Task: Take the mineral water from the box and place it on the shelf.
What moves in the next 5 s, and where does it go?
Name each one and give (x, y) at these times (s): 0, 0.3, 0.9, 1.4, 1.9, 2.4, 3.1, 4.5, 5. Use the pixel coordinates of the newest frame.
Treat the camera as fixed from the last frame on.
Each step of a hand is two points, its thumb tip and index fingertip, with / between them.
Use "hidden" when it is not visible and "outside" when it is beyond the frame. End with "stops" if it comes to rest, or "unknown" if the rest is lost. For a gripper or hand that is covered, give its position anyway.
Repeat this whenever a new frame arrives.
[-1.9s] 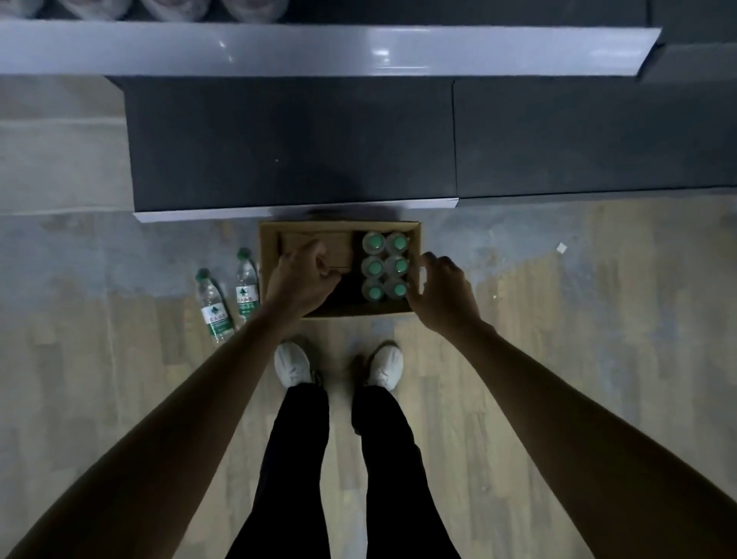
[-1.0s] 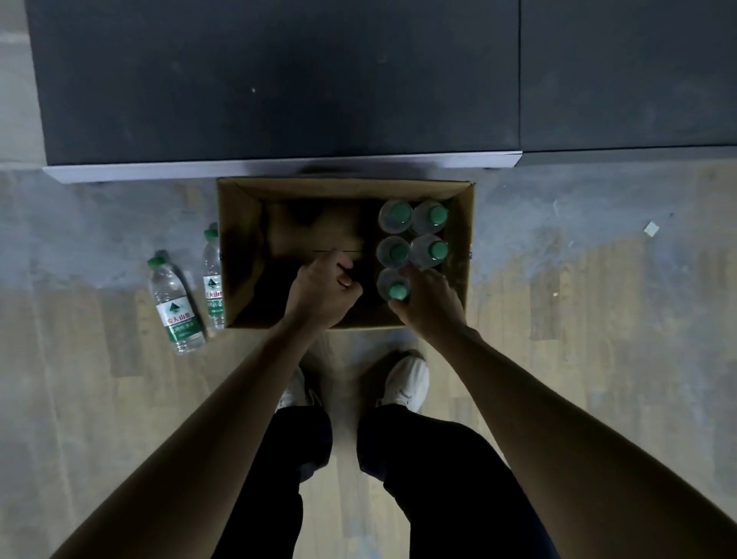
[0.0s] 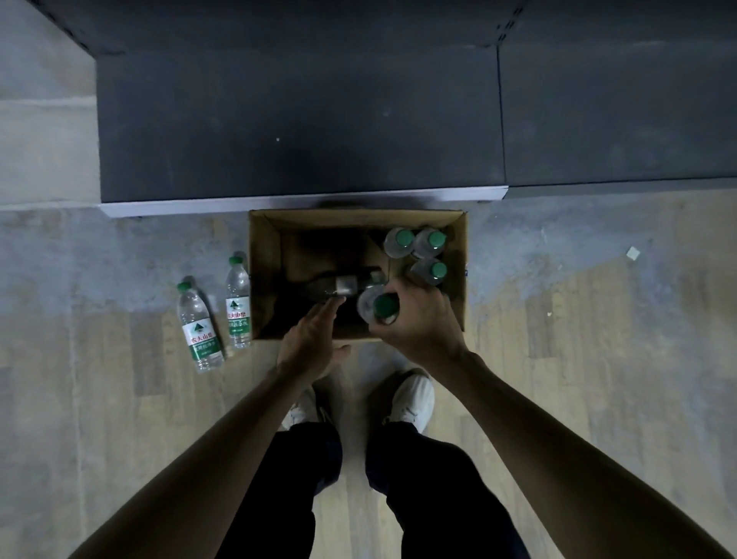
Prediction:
green-capped mineral water bottle: (378, 304) (354, 287) hidden hidden hidden hidden hidden hidden hidden
left hand: (353, 348)/(342, 297) (355, 330)/(328, 284) (363, 106)/(275, 74) unknown
right hand: (370, 318)/(385, 307) (340, 311)/(365, 268) unknown

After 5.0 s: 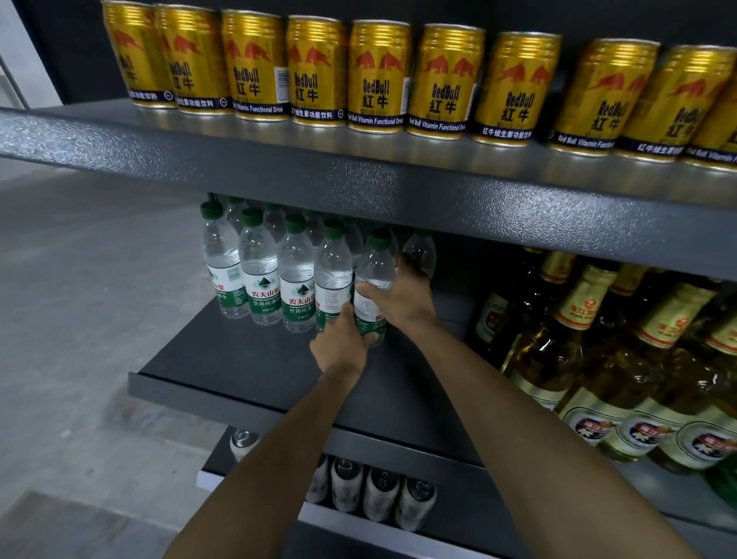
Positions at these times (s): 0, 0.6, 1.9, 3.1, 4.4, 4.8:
left hand: (374, 333)/(350, 314) (380, 385)/(358, 363) outside outside outside outside
right hand: (357, 284)/(387, 266) (381, 350)/(405, 330) outside outside outside outside

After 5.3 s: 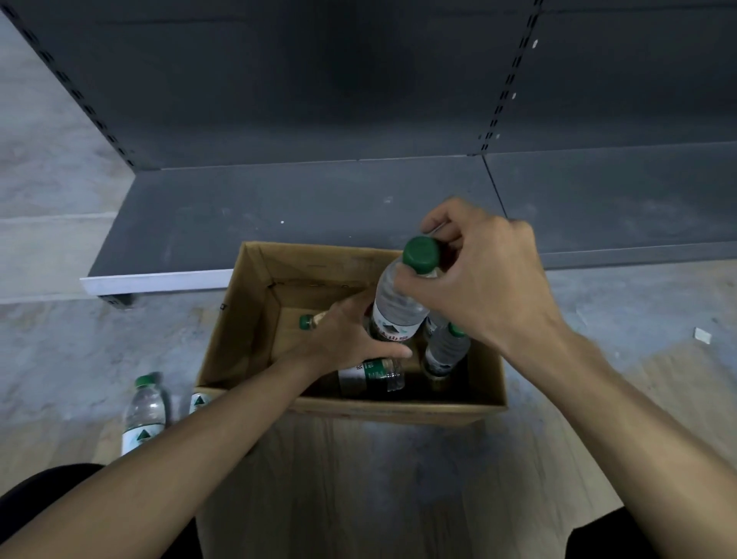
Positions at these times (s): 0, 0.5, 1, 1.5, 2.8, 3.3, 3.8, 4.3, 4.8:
green-capped mineral water bottle: (402, 295) (399, 282) (412, 265) (366, 41) hidden hidden hidden hidden hidden
left hand: (410, 352)/(403, 297) (412, 340)/(399, 304) (436, 328)/(427, 283) (405, 192)/(362, 145) unknown
right hand: (401, 266)/(423, 236) (380, 290)/(410, 244) (384, 266)/(421, 225) outside unknown

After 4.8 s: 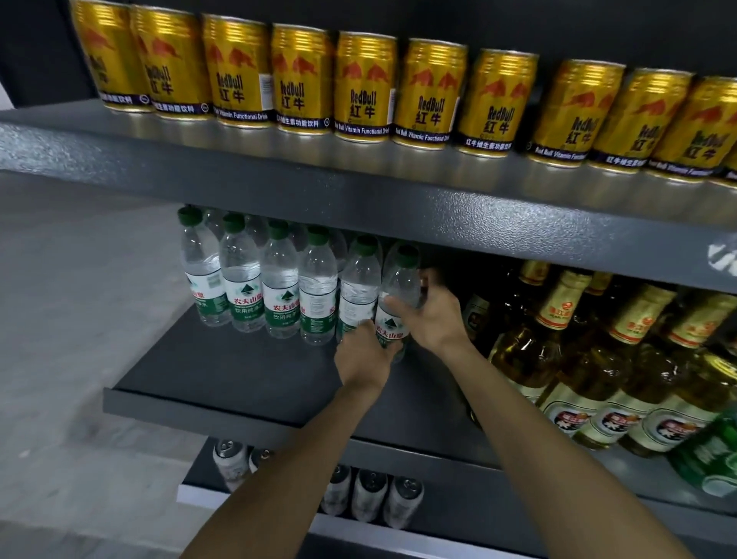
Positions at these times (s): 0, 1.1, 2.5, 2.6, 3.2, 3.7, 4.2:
left hand: (399, 340)/(377, 338) (407, 357)/(379, 347) outside outside outside outside outside
right hand: (384, 299)/(402, 292) (400, 331)/(422, 304) outside outside outside outside outside

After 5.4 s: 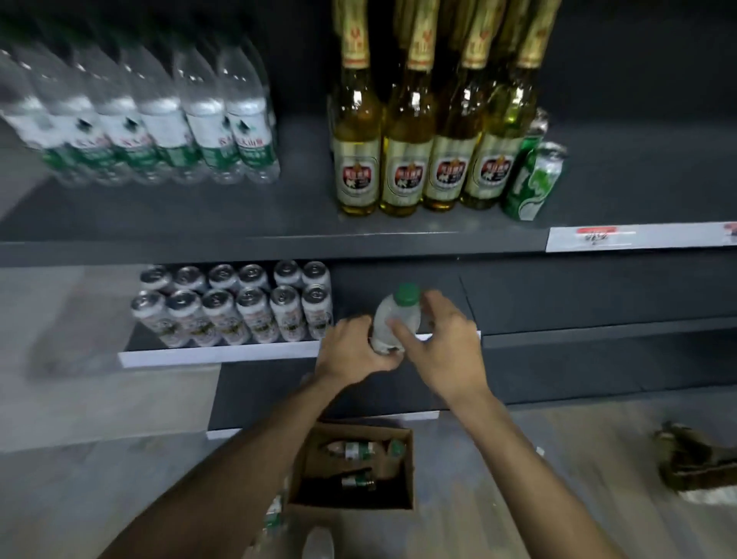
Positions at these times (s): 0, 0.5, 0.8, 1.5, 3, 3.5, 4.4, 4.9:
green-capped mineral water bottle: (395, 322) (316, 202) (207, 178) outside (22, 138) stops
left hand: (402, 360)/(378, 340) (341, 252)/(292, 239) (236, 249)/(198, 224) outside (45, 188)/(39, 168) (46, 188)/(36, 163) (45, 238)/(38, 201) (233, 335)/(232, 307)
right hand: (392, 323)/(413, 310) (276, 187)/(322, 150) (121, 137)/(200, 112) outside outside/(5, 90) outside/(5, 92) outside/(60, 153) (219, 280)/(269, 260)

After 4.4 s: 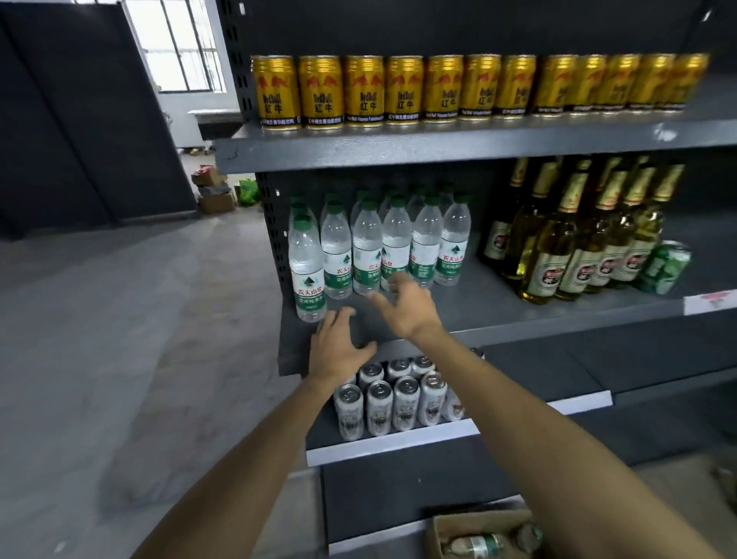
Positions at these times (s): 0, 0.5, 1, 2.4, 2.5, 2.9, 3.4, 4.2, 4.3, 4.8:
green-capped mineral water bottle: (529, 537) (529, 537) (529, 537) (529, 537) (529, 537) (529, 537) (528, 539) (508, 477) (505, 459) (472, 376)
left hand: (376, 344)/(357, 317) (572, 398)/(558, 377) (630, 436)/(615, 423) (556, 543)/(536, 538) (553, 547)/(534, 542) (544, 558)/(528, 553) outside (529, 486)/(501, 474) (531, 474)/(502, 464) (510, 405)/(474, 397)
right hand: (370, 291)/(390, 281) (605, 354)/(613, 338) (655, 397)/(662, 383) (550, 517)/(548, 507) (549, 525)/(547, 515) (544, 535)/(538, 524) (534, 535)/(530, 529) (523, 460)/(520, 451) (523, 440)/(518, 432) (505, 382)/(495, 355)

